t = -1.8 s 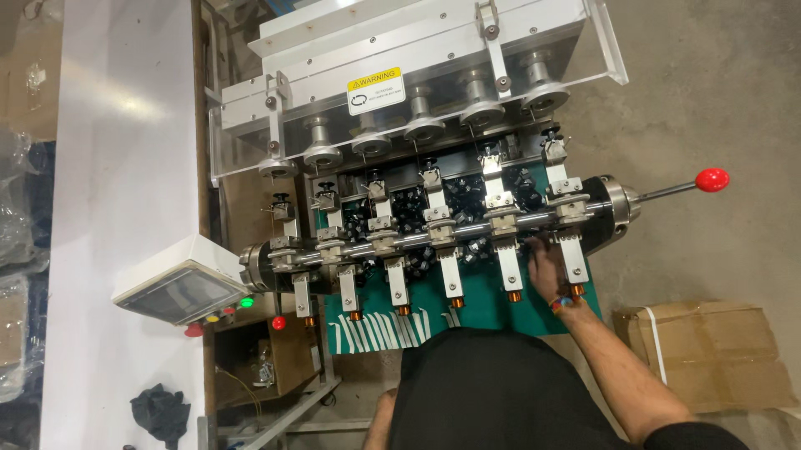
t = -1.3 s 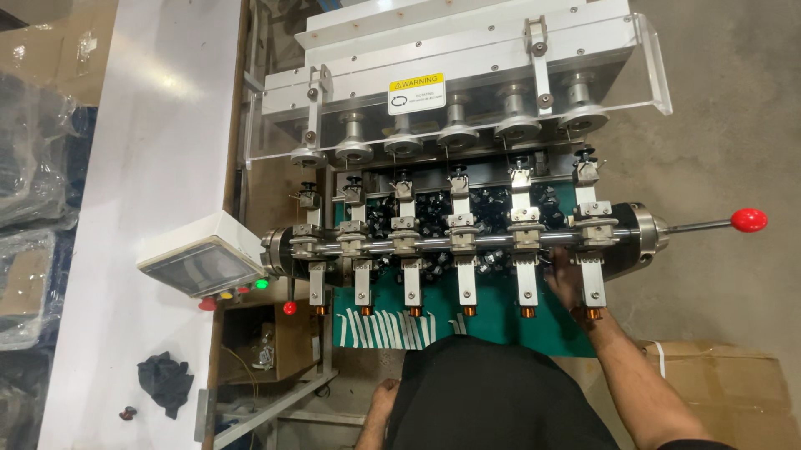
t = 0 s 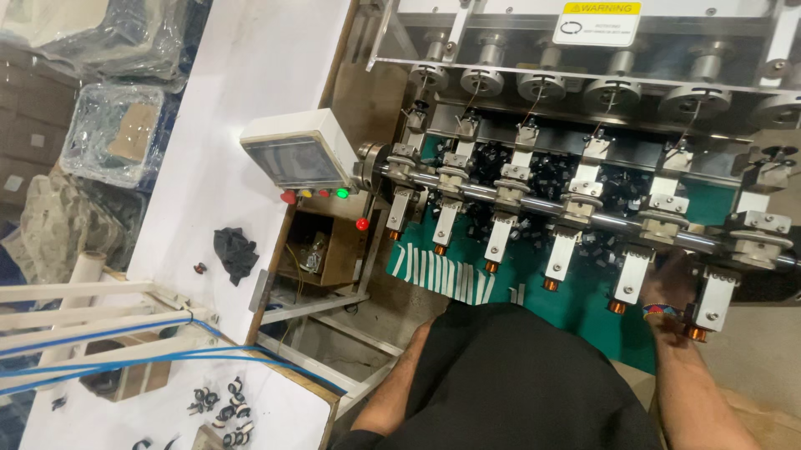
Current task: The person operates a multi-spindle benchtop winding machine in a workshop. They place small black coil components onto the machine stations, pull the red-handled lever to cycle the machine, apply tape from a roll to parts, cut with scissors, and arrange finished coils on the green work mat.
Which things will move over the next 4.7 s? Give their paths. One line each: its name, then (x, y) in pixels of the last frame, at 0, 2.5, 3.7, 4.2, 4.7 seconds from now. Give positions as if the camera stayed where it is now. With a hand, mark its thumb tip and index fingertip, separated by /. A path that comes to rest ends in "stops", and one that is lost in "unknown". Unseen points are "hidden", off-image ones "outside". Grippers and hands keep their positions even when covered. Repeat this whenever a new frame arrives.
roll of cream masking tape: hidden outside hidden (311, 250) (306, 249)
left hand: (459, 331)/(464, 323) outside unknown

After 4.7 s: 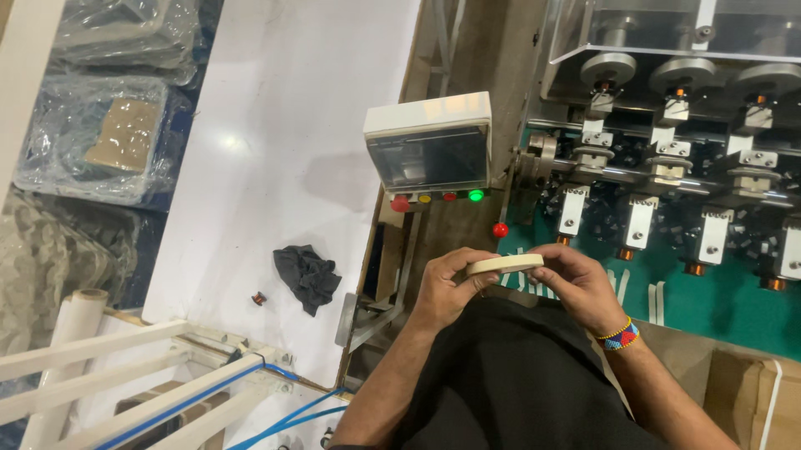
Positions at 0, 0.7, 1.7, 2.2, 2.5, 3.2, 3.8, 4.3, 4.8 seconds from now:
roll of cream masking tape: (504, 264) (504, 262) (495, 263) (495, 254) (500, 263) (503, 293) (505, 292) (512, 295) (522, 292)
left hand: (501, 277)/(502, 256) (500, 279)/(501, 254) (477, 274)/(483, 257) (492, 273)/(487, 246) (500, 280)/(498, 254) (504, 294)/(508, 284) (512, 294)/(516, 282) (513, 299)/(520, 287) (521, 296)/(528, 283)
right hand: (533, 270)/(527, 252) (528, 265)/(526, 240) (519, 274)/(525, 254) (530, 256)/(528, 238) (518, 273)/(522, 238) (510, 294)/(515, 265) (514, 294)/(520, 267) (518, 300)/(530, 272) (532, 309)/(540, 269)

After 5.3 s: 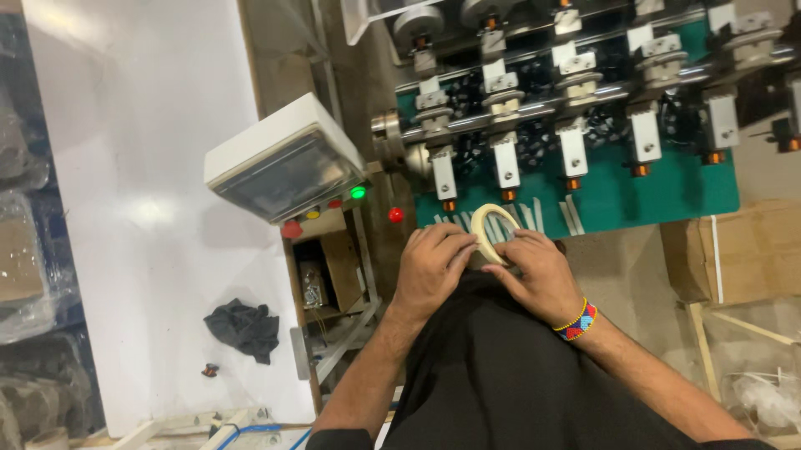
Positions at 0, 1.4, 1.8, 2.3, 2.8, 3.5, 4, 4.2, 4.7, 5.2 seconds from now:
roll of cream masking tape: (496, 234) (649, 254) (629, 266) (632, 259) (619, 250) (624, 259) (607, 256) (617, 264) (608, 253) (608, 259)
strip of masking tape: hidden (662, 218) (639, 211) stops
left hand: (473, 251)/(473, 237) (662, 188)/(657, 183) (639, 196)/(633, 183) (629, 251)/(615, 241) (635, 200)/(625, 179) (626, 202)/(616, 186) (609, 234)/(591, 223) (619, 260)/(603, 246) (611, 203)/(605, 192) (608, 254)/(591, 241)
right hand: (488, 270)/(494, 253) (652, 242)/(634, 256) (627, 240)/(620, 259) (627, 265)/(620, 261) (613, 235)/(609, 254) (619, 230)/(605, 252) (603, 247)/(604, 259) (610, 269)/(604, 259) (608, 239)/(596, 257) (600, 264)/(596, 261)

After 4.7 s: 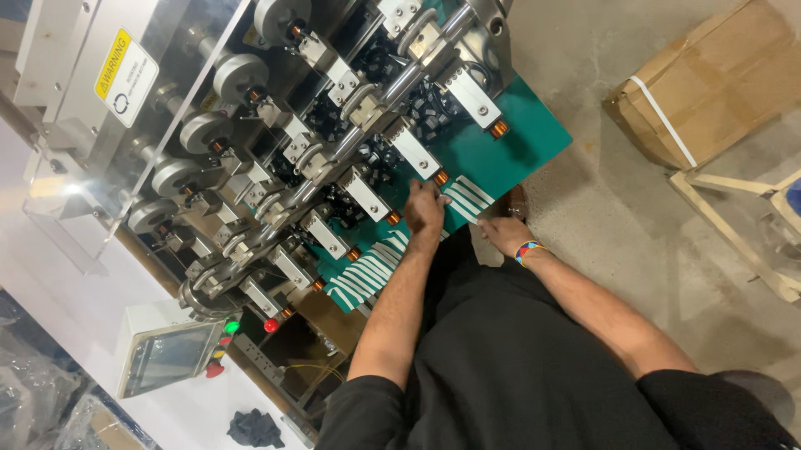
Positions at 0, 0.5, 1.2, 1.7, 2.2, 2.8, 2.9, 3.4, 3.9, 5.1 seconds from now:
roll of cream masking tape: (486, 230) (477, 245) (472, 240) (477, 239) (473, 239) (458, 258) (459, 255) (478, 264) (452, 272) (440, 259)
strip of masking tape: hidden hidden hidden hidden hidden hidden (446, 243) (434, 225) stops
strip of masking tape: hidden hidden hidden hidden hidden hidden hidden hidden (432, 258) (420, 229)
left hand: (450, 195)/(437, 191) (472, 243)/(456, 235) (456, 236)/(436, 223) (460, 231)/(441, 222) (434, 206)/(429, 202) (455, 256)/(442, 248) (445, 238)/(432, 235) (423, 220)/(408, 207) (428, 241)/(415, 240) (407, 233)/(397, 227)
right hand: (475, 221)/(482, 235) (467, 257)/(474, 247) (461, 249)/(466, 239) (474, 257)/(474, 244) (468, 233)/(466, 245) (451, 268)/(454, 256) (453, 258)/(455, 255) (463, 247)/(481, 255) (451, 267)/(451, 276) (429, 248)/(440, 263)

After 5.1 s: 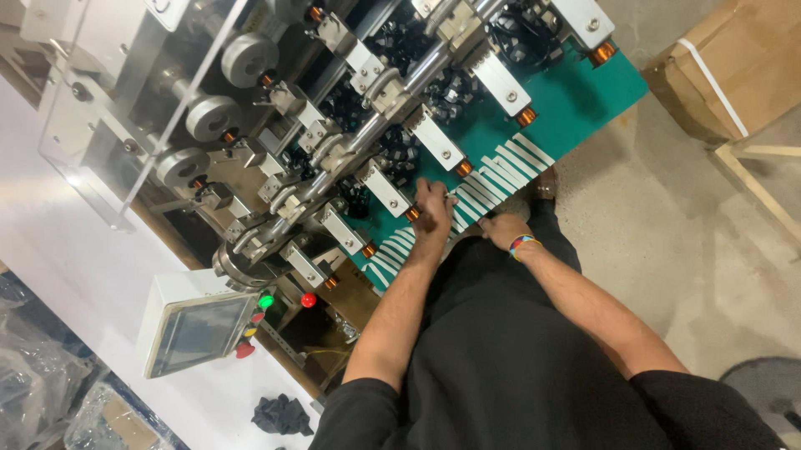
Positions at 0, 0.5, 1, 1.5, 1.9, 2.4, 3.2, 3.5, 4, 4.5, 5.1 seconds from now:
roll of cream masking tape: (489, 228) (492, 212) (351, 189) stops
black-handled scissors: hidden hidden hidden (498, 22) (574, 99) outside outside outside outside outside outside
left hand: (453, 199)/(443, 192) (434, 275)/(429, 271) (441, 265)/(438, 262) (582, 130)/(574, 135) (555, 42)/(561, 43) outside outside outside outside outside (317, 22)/(316, 47)
right hand: (475, 217)/(484, 235) (481, 239)/(478, 224) (426, 205)/(397, 198) (511, 41)/(504, 14) (590, 100)/(582, 68) outside outside outside outside outside outside

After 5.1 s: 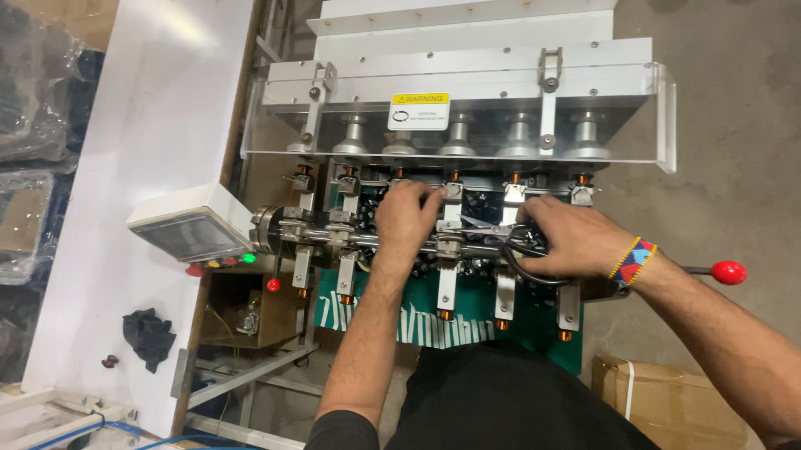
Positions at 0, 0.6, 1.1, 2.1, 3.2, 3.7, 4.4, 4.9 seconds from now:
black-handled scissors: (511, 239) (519, 273) (468, 236) (462, 279) (401, 272) (330, 222) (434, 353) hidden
left hand: (447, 192)/(435, 197) (464, 204)/(459, 206) (404, 184)/(401, 186) (428, 200)/(424, 200) (375, 194)/(373, 194) (305, 187)/(299, 192) (311, 198)/(310, 196) (334, 190)/(331, 192)
right hand: (524, 261)/(525, 219) (526, 290)/(521, 254) (473, 264)/(479, 215) (468, 295)/(465, 259) (408, 290)/(406, 254) (334, 245)/(345, 202) (448, 370)/(445, 353) (515, 301)/(525, 281)

